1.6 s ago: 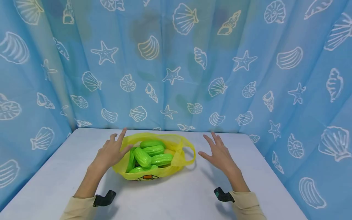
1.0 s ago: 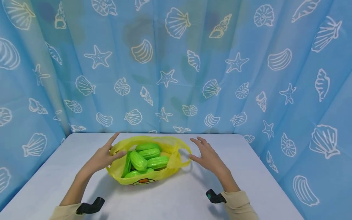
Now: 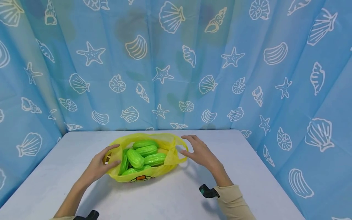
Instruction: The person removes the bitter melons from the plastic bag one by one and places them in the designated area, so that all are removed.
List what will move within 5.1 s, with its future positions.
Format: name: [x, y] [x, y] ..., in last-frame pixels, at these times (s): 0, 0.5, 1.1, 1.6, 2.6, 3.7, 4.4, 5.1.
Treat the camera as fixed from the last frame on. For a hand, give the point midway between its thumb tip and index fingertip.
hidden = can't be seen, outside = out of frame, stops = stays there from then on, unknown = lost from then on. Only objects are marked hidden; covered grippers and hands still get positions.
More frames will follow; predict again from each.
green bitter melon: [155, 159] [155, 159] [155, 159] [155, 159] [155, 159] [154, 159] [155, 154] [167, 150]
right hand: [184, 143] [175, 147] [165, 152] [161, 153] [158, 156] [159, 157] [163, 152] [173, 149]

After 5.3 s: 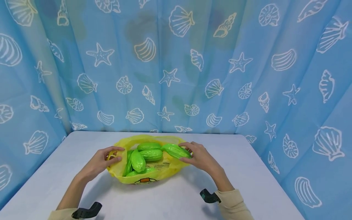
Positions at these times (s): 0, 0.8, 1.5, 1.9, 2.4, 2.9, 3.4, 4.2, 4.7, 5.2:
green bitter melon: [177, 152] [184, 147] [195, 141] [200, 139] [203, 139] [204, 141] [202, 145] [202, 149] [200, 148] [199, 147]
right hand: [182, 151] [189, 147] [199, 141] [203, 138] [206, 139] [208, 139] [207, 144] [206, 147] [204, 145] [203, 144]

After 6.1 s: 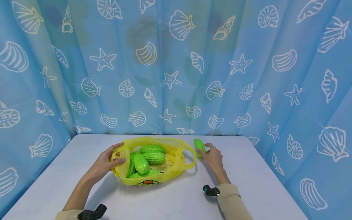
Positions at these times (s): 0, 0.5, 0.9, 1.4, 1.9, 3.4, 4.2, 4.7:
right hand: [203, 146] [204, 146] [205, 144] [202, 138] [193, 140] [174, 153] [166, 153] [164, 152]

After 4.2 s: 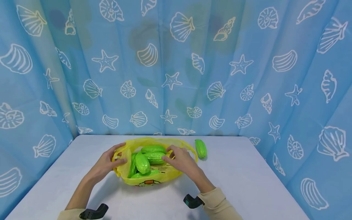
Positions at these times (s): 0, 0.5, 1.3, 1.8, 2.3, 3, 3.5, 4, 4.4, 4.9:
green bitter melon: [142, 163] [142, 163] [142, 163] [142, 163] [143, 163] [143, 162] [143, 161] [146, 161] [151, 161] [157, 162]
right hand: [167, 153] [165, 153] [159, 152] [151, 152] [148, 153] [147, 155] [147, 155] [150, 155] [155, 155] [160, 157]

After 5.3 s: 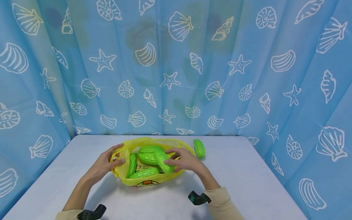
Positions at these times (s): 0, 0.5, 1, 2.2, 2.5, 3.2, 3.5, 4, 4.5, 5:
green bitter melon: [163, 160] [174, 158] [184, 154] [202, 145] [204, 145] [209, 144] [211, 146] [210, 148] stops
right hand: [168, 156] [177, 153] [188, 150] [205, 141] [207, 141] [212, 140] [215, 142] [215, 145] stops

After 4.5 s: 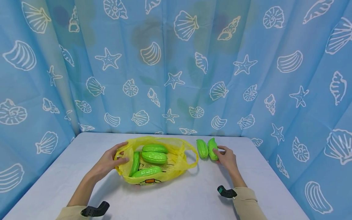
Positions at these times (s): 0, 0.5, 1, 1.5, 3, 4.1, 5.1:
right hand: [217, 146] [217, 147] [216, 147] [215, 143] [191, 147] [168, 159] [149, 166]

